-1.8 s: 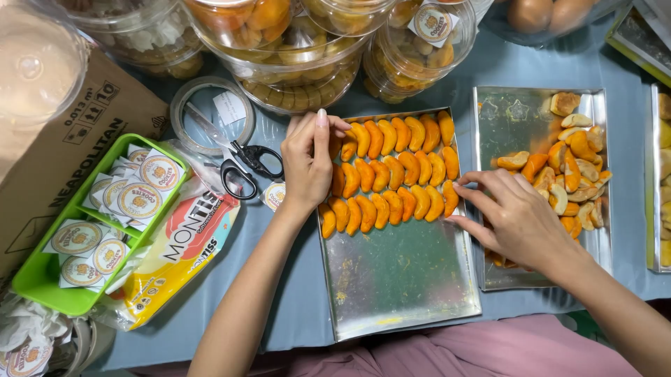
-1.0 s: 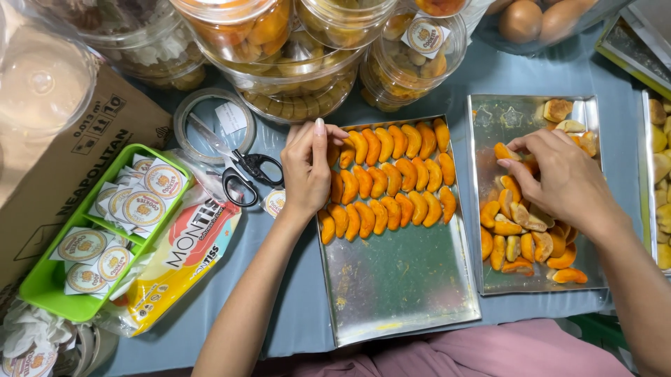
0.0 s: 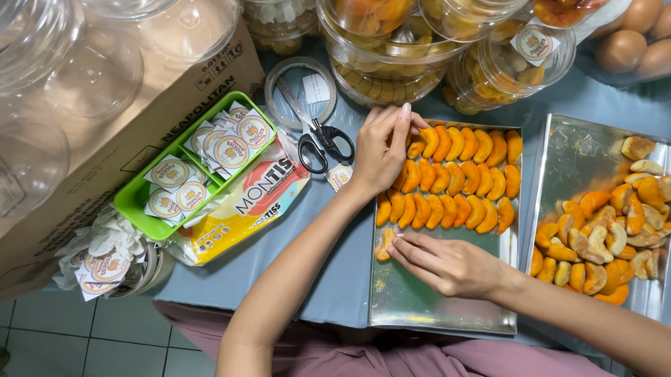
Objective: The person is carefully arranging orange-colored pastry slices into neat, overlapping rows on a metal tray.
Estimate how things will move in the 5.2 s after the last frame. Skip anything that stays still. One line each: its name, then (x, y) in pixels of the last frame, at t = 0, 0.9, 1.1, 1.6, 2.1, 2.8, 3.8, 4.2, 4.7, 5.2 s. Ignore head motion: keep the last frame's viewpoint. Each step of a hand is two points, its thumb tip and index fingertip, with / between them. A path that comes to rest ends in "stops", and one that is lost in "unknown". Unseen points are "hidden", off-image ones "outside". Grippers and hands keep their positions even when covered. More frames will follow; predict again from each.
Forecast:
orange crescent pastry: (385, 245) (383, 254) (389, 262) (391, 248) (384, 243) stops
orange crescent pastry: hidden hidden hidden hidden hidden hidden (585, 231) (438, 273) (411, 254) (407, 245)
right hand: (407, 255)/(393, 251) (401, 249)/(389, 242) (399, 252)/(393, 246) (393, 258)/(396, 242) (399, 253)/(393, 244) (394, 323)/(413, 311) (578, 238)/(569, 225) (458, 295)/(452, 291) (411, 276)/(410, 258) (403, 272)/(404, 242)

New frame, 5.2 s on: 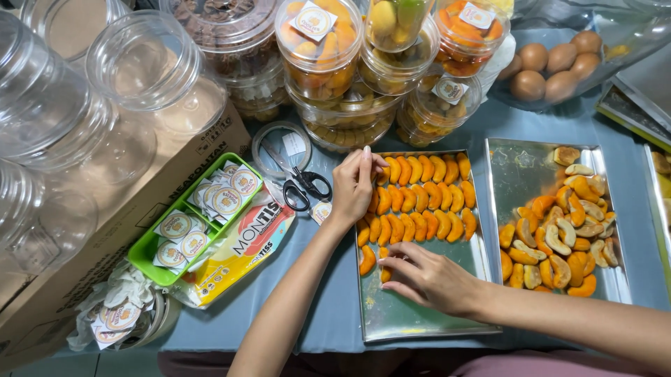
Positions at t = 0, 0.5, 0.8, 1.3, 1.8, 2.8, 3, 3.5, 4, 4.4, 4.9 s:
orange crescent pastry: hidden hidden hidden hidden hidden (503, 239) (510, 239) (433, 263) (396, 263) (388, 261) (389, 264)
right hand: (384, 289)/(381, 262) (385, 286)/(383, 260) (384, 284)/(381, 262) (373, 276)/(373, 252) (369, 275)/(371, 252) (509, 243)/(503, 232) (512, 247)/(506, 234) (424, 278)/(426, 253) (397, 274)/(398, 255) (390, 271)/(392, 261) (455, 253)/(460, 258)

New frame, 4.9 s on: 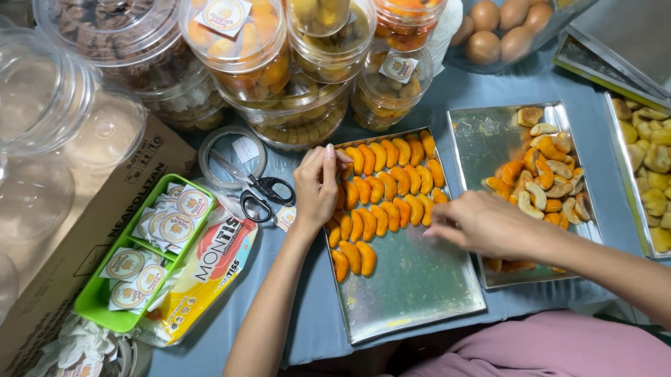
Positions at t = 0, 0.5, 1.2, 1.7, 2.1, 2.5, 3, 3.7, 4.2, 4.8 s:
orange crescent pastry: hidden (497, 201) (436, 267) (422, 264) (382, 254) stops
orange crescent pastry: hidden hidden hidden hidden hidden hidden (497, 185) (440, 242) (395, 249) (395, 251)
right hand: (434, 235)/(440, 238) (490, 210)/(493, 189) (445, 264)/(433, 265) (427, 274)/(428, 262) (402, 265)/(389, 264) (390, 266)/(385, 258) (490, 188)/(497, 183) (446, 256)/(446, 237) (399, 254)/(396, 237) (485, 161)/(494, 165)

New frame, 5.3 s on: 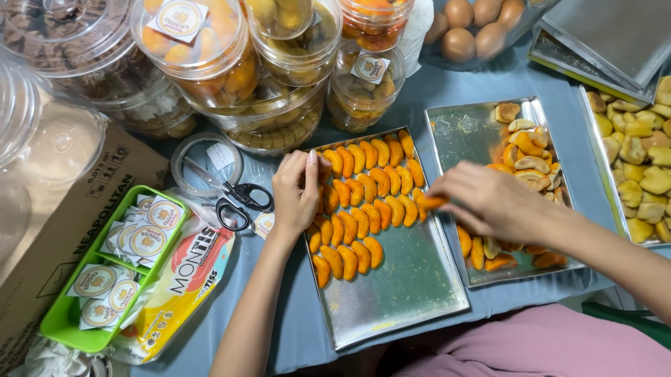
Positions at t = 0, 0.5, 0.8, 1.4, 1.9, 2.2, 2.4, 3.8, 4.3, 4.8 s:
orange crescent pastry: (431, 201) (402, 248) (389, 248) stops
orange crescent pastry: hidden (475, 176) (475, 176) (475, 176) (465, 174) (432, 217) (412, 245) (396, 241) stops
orange crescent pastry: hidden hidden hidden hidden hidden hidden hidden (504, 178) (418, 239) (418, 248)
right hand: (441, 207)/(431, 197) (410, 262)/(404, 253) (398, 263)/(391, 255) (419, 228)/(413, 224) (477, 185)/(474, 175) (437, 232)/(434, 218) (409, 253)/(407, 237) (504, 181)/(507, 173) (426, 247)/(426, 236) (419, 250)/(421, 242)

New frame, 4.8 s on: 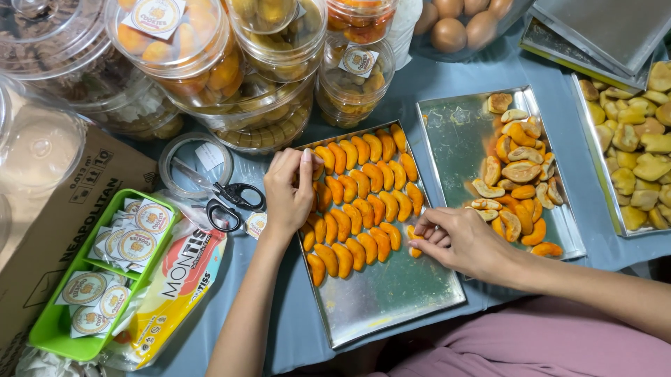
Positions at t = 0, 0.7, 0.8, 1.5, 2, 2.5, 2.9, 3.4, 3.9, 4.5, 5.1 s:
orange crescent pastry: hidden hidden hidden (444, 221) (422, 238) (417, 234) (415, 232) stops
orange crescent pastry: hidden hidden hidden hidden hidden hidden hidden (512, 175) (470, 168) (431, 236) (432, 238)
left hand: (308, 150)/(321, 166) (307, 152)/(320, 166) (308, 152)/(320, 166) (308, 155)/(319, 169) (308, 152)/(320, 166) (308, 152)/(319, 166) (308, 152)/(320, 167) (309, 155)/(319, 169) (310, 155)/(320, 169) (308, 153)/(320, 168) (419, 250)/(411, 246)
right hand: (416, 245)/(417, 236) (432, 210)/(432, 207) (458, 191)/(461, 190) (450, 230)/(439, 223) (427, 225)/(421, 222) (418, 244)/(414, 227) (423, 241)/(417, 227) (503, 174)/(508, 159) (470, 181)/(477, 163) (446, 224)/(433, 218) (427, 252)/(425, 227)

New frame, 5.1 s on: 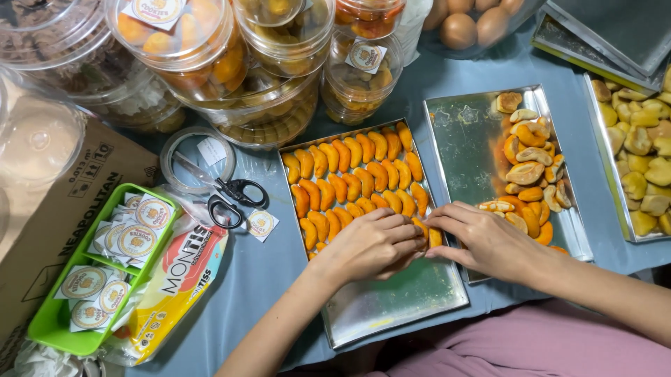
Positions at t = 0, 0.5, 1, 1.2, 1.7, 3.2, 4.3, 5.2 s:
orange crescent pastry: hidden hidden hidden hidden hidden hidden (422, 260) (351, 293)
left hand: (422, 251)/(414, 247) (418, 248)/(416, 243) (413, 248)/(420, 237) (412, 249)/(421, 237) (413, 248)/(411, 245) (419, 249)/(417, 241) (278, 151)/(316, 172) (285, 150)/(320, 169)
right hand: (429, 253)/(429, 227) (431, 253)/(430, 222) (430, 254)/(422, 216) (430, 252)/(423, 217) (430, 252)/(428, 226) (444, 218)/(447, 206) (437, 263)/(431, 269) (356, 310)/(351, 305)

